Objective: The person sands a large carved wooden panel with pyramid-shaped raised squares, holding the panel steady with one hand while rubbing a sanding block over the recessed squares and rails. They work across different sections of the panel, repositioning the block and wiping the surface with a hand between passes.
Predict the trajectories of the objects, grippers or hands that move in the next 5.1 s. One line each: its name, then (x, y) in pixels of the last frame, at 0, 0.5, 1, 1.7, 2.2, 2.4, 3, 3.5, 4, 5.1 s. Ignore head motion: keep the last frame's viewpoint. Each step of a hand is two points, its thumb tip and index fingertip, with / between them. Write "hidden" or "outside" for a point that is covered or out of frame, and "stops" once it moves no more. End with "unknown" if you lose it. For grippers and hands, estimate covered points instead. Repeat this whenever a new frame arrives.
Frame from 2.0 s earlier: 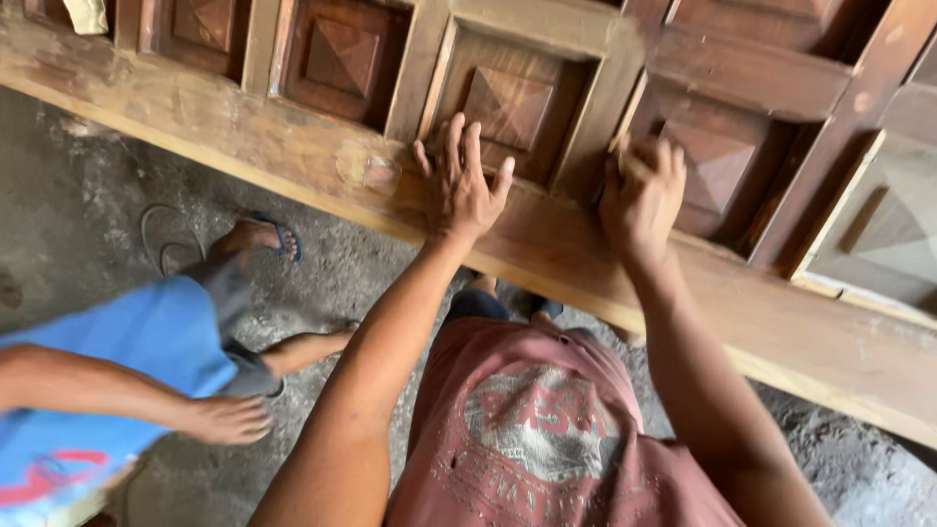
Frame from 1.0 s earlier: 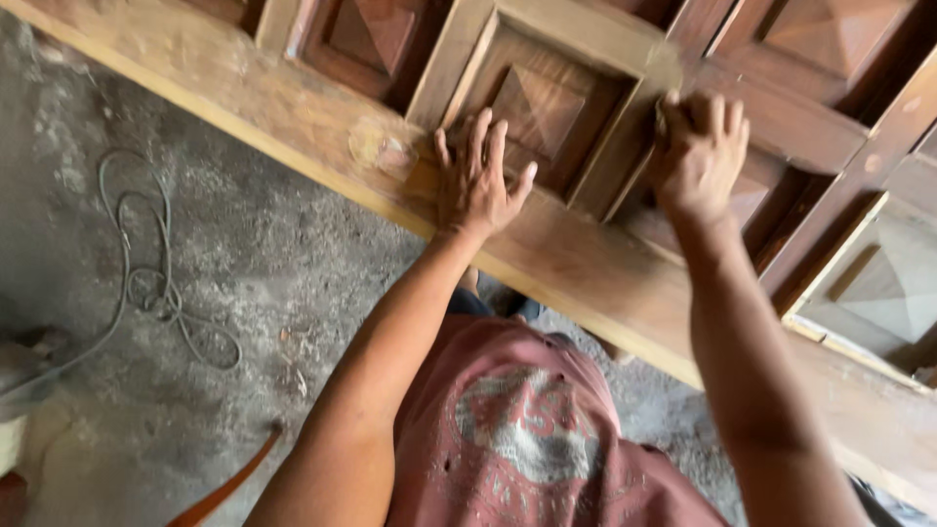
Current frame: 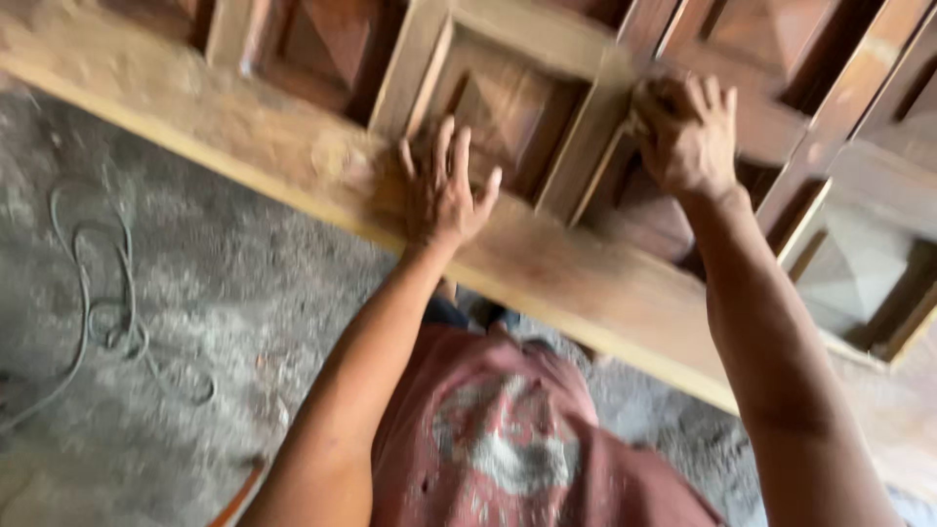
folded sandpaper pad: (641, 110) (704, 127) (715, 132) (694, 94) (588, 241) (603, 311) (608, 282) (594, 242) (642, 260) (665, 296)
left hand: (496, 175)/(463, 131) (496, 174)/(461, 131) (496, 175)/(461, 131) (493, 170)/(459, 128) (498, 165)/(461, 121) (496, 177)/(470, 134) (594, 290)/(612, 284) (588, 275)/(629, 255) (627, 259)/(651, 251) (636, 295)/(664, 293)
right hand: (658, 123)/(653, 104) (691, 135)/(703, 134) (688, 129)/(702, 124) (688, 99)/(692, 98) (575, 249)/(600, 238) (597, 313)/(612, 306) (641, 328)/(639, 324) (834, 377)/(858, 407) (815, 389)/(851, 415) (797, 395)/(833, 417)

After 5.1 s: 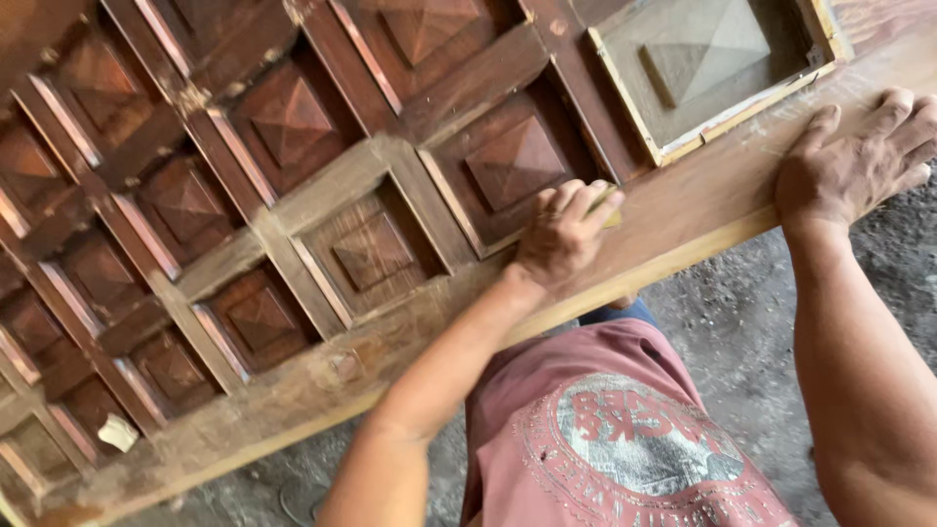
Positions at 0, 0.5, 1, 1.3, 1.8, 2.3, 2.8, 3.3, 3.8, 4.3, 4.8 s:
folded sandpaper pad: (602, 205) (552, 239) (569, 210) (528, 236) (516, 198) (504, 159) (442, 148) (470, 144) (472, 125) (435, 129) (451, 129)
left hand: (584, 227)/(597, 205) (575, 228)/(586, 205) (563, 223)/(571, 201) (548, 222)/(556, 206) (488, 182)/(490, 178) (520, 159)/(524, 142) (464, 142)/(468, 137) (455, 159)/(462, 143) (482, 132)/(501, 121) (447, 144)/(442, 124) (467, 119)/(456, 129)
right hand: (830, 127)/(887, 104) (831, 133)/(887, 103) (822, 120)/(870, 104) (829, 118)/(867, 114) (835, 111)/(851, 130) unknown

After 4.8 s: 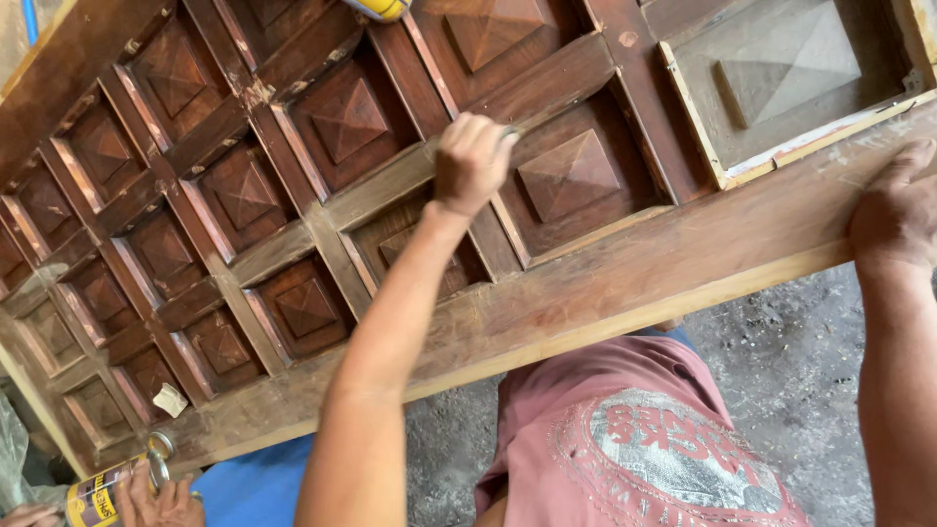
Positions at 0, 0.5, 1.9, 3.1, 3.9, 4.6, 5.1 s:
folded sandpaper pad: (505, 135) (535, 114) (558, 303) (589, 345) (600, 230) (515, 146) (554, 95)
left hand: (522, 126)/(510, 135) (564, 102)/(549, 106) (569, 303)/(556, 296) (606, 379)/(561, 356) (498, 284)/(463, 268) (441, 250)/(389, 246) (442, 252)/(395, 249)
right hand: (917, 141)/(919, 155) (907, 168)/outside (905, 132)/outside (604, 349)/(593, 305) (589, 237)/(595, 233) (525, 143)/(495, 130) (524, 124)/(508, 110)

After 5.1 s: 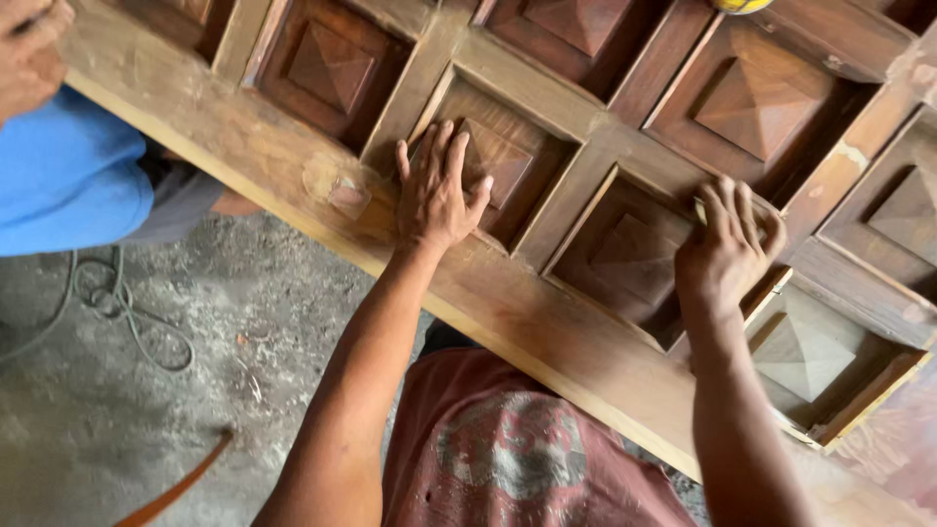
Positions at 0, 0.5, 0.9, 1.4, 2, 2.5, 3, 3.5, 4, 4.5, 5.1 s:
folded sandpaper pad: (704, 209) (637, 182) (675, 180) (639, 159) (590, 129) (609, 138) (626, 143) (694, 139) (636, 150) (594, 169) (579, 108)
right hand: (662, 195)/(669, 175) (629, 181)/(640, 155) (667, 186)/(659, 174) (632, 180)/(631, 168) (611, 165)/(606, 141) (598, 142)/(594, 126) (600, 129)/(598, 112) (681, 147)/(683, 147) (633, 160)/(630, 157) (586, 172)/(592, 155) (595, 119)/(591, 109)

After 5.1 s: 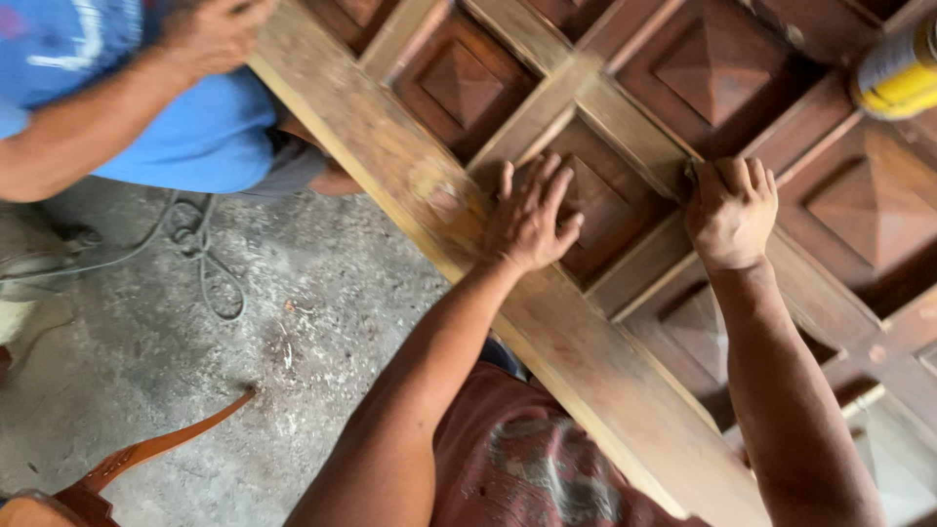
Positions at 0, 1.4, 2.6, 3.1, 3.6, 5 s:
folded sandpaper pad: (691, 173) (700, 175) (682, 161) (707, 194) hidden (787, 274)

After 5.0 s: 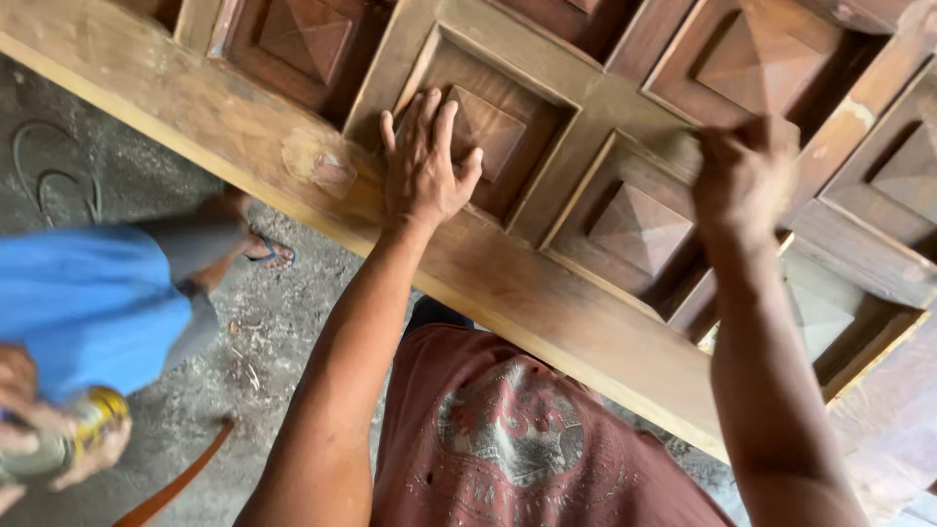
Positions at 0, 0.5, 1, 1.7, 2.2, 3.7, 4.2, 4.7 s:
folded sandpaper pad: (688, 149) (663, 116) (659, 119) (713, 213) (561, 269) (515, 324) (533, 273) (618, 137)
left hand: (476, 149)/(447, 98) (473, 150)/(446, 97) (476, 149)/(449, 95) (479, 140)/(450, 89) (494, 177)/(479, 142) (516, 332)/(522, 309) (538, 273)/(545, 268) (628, 157)/(626, 142)
right hand: (689, 132)/(684, 124) (662, 126)/(685, 127) (656, 131)/(679, 128) (685, 210)/(707, 220) (544, 265)/(565, 271) (529, 355)/(545, 344) (606, 343)/(619, 338) (744, 400)/(753, 418)

